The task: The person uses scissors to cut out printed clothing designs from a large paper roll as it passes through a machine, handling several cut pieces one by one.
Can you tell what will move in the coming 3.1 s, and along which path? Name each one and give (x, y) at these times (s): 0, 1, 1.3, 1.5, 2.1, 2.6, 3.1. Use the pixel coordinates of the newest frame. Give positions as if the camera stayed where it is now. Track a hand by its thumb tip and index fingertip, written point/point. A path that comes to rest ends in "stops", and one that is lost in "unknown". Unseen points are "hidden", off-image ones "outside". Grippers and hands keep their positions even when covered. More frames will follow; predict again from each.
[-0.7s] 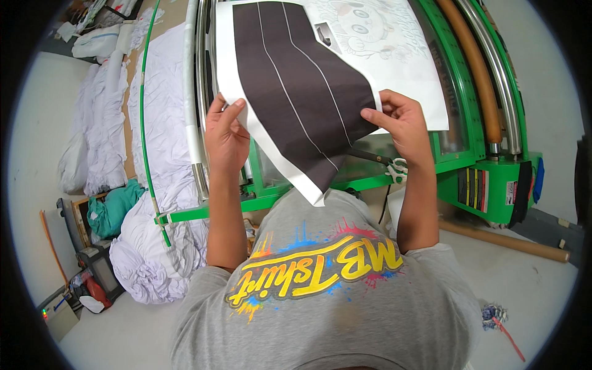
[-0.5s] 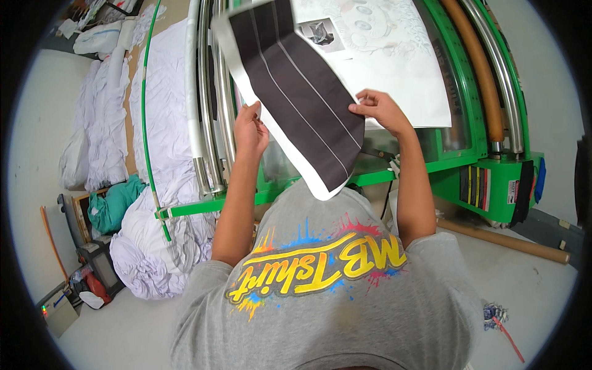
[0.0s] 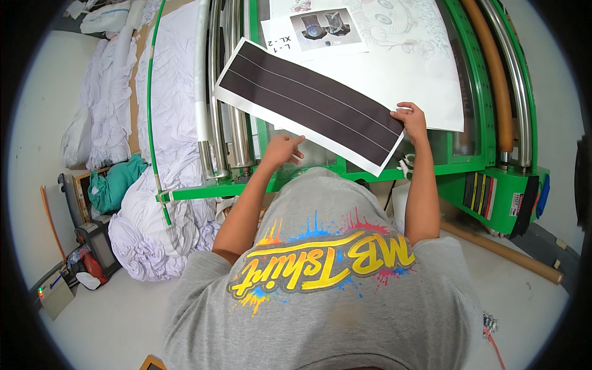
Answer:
black striped printed paper strip: (310, 102) (311, 105) (311, 105) (311, 104) (353, 93) (406, 73) (403, 71)
left hand: (302, 139)/(298, 144) (339, 126)/(340, 104) (339, 129)/(340, 108) (326, 126)/(325, 105) (271, 109)/(251, 98) (306, 127)/(293, 109) (372, 143)/(370, 122)
right hand: (392, 114)/(397, 106) (388, 115)/(393, 107) (388, 115)/(393, 107) (389, 114)/(393, 106) (436, 112)/(435, 109) (430, 141)/(428, 137) (390, 162)/(400, 151)

